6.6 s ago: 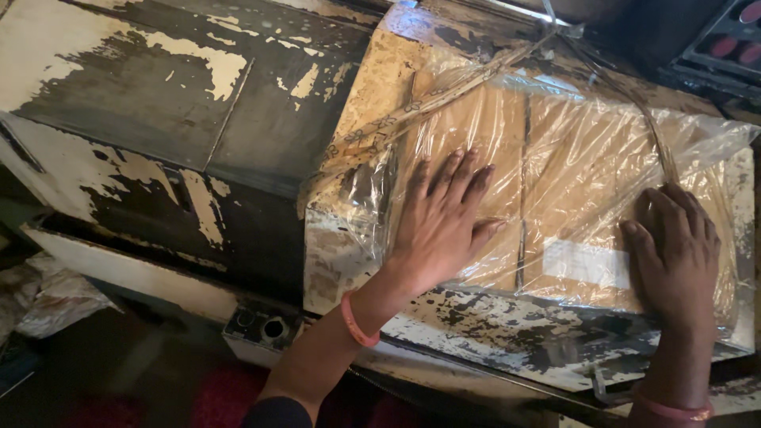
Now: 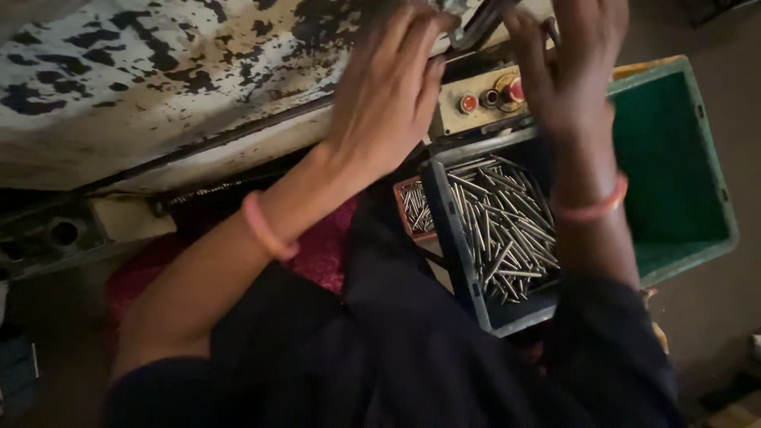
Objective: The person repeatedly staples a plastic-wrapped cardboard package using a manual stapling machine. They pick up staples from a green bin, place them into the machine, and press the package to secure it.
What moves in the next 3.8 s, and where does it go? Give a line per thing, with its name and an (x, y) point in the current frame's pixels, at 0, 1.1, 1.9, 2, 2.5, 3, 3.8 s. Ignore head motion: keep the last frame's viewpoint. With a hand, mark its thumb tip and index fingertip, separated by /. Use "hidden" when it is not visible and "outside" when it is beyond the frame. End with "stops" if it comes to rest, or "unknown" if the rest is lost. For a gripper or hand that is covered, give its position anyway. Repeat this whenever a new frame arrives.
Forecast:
sliding machine door topped with plastic-wrapped cardboard: (238, 59) (241, 10) outside outside outside outside outside
left hand: (440, 64)/(443, 17) (491, 67)/(478, 84) (153, 161)/(166, 184) (166, 163)/(176, 187) (172, 178)/(175, 183) (173, 177)/(180, 186) (50, 222)/(29, 220)

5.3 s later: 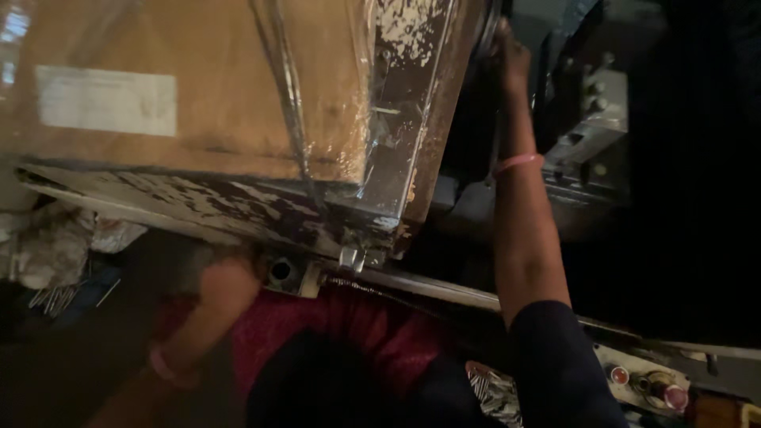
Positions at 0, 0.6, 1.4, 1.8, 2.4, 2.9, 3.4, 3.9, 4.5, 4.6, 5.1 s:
sliding machine door topped with plastic-wrapped cardboard: (178, 101) (290, 162) (462, 222) (494, 217) (536, 123) stops
left hand: (266, 264)/(252, 258) (354, 256)/(317, 215) (557, 332)/(539, 266) (655, 360)/(680, 302) (527, 161)/(534, 90) (472, 128)/(460, 45) (479, 134)/(471, 53) (480, 138)/(472, 56) stops
right hand: (503, 27)/(495, 55) (527, 240)/(520, 236) (628, 385)/(615, 358) (606, 377)/(615, 360) (739, 241)/outside (667, 134)/(733, 63) (668, 139)/(729, 73) (677, 145)/(735, 80) stops

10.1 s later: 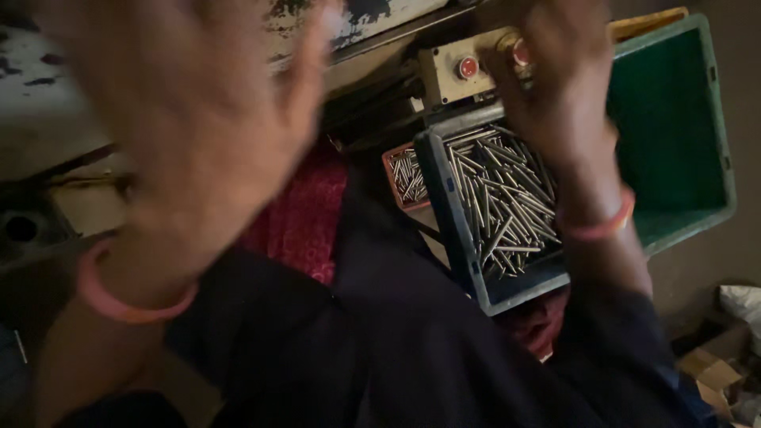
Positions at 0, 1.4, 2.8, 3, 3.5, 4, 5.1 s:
sliding machine door topped with plastic-wrapped cardboard: (345, 24) (21, 37) outside outside outside outside outside
small steel pin: hidden (490, 114) outside outside outside hidden hidden
left hand: (289, 54)/outside (400, 4)/(376, 45) (144, 165)/(149, 163) (135, 166)/(145, 164) (127, 174)/(134, 172) outside (48, 242)/(70, 245)
right hand: (490, 47)/(507, 43) (486, 127)/(478, 120) outside outside outside outside outside

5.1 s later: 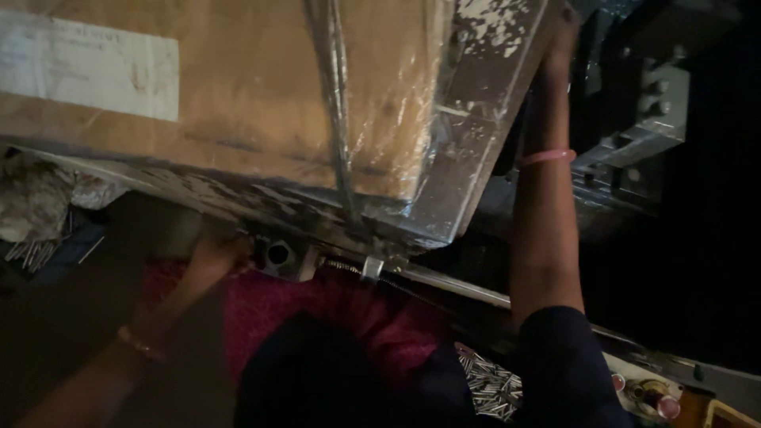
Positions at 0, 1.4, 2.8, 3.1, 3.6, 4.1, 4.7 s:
sliding machine door topped with plastic-wrapped cardboard: (202, 101) (307, 157) (553, 229) (610, 161) stops
left hand: (245, 240)/(246, 248) (387, 265)/(341, 224) outside/(725, 369) (666, 359)/(760, 343) (556, 223)/(548, 100) (554, 236)/(551, 119) (561, 239)/(545, 116)
right hand: (556, 6)/outside (565, 237)/(555, 233) outside outside outside outside outside

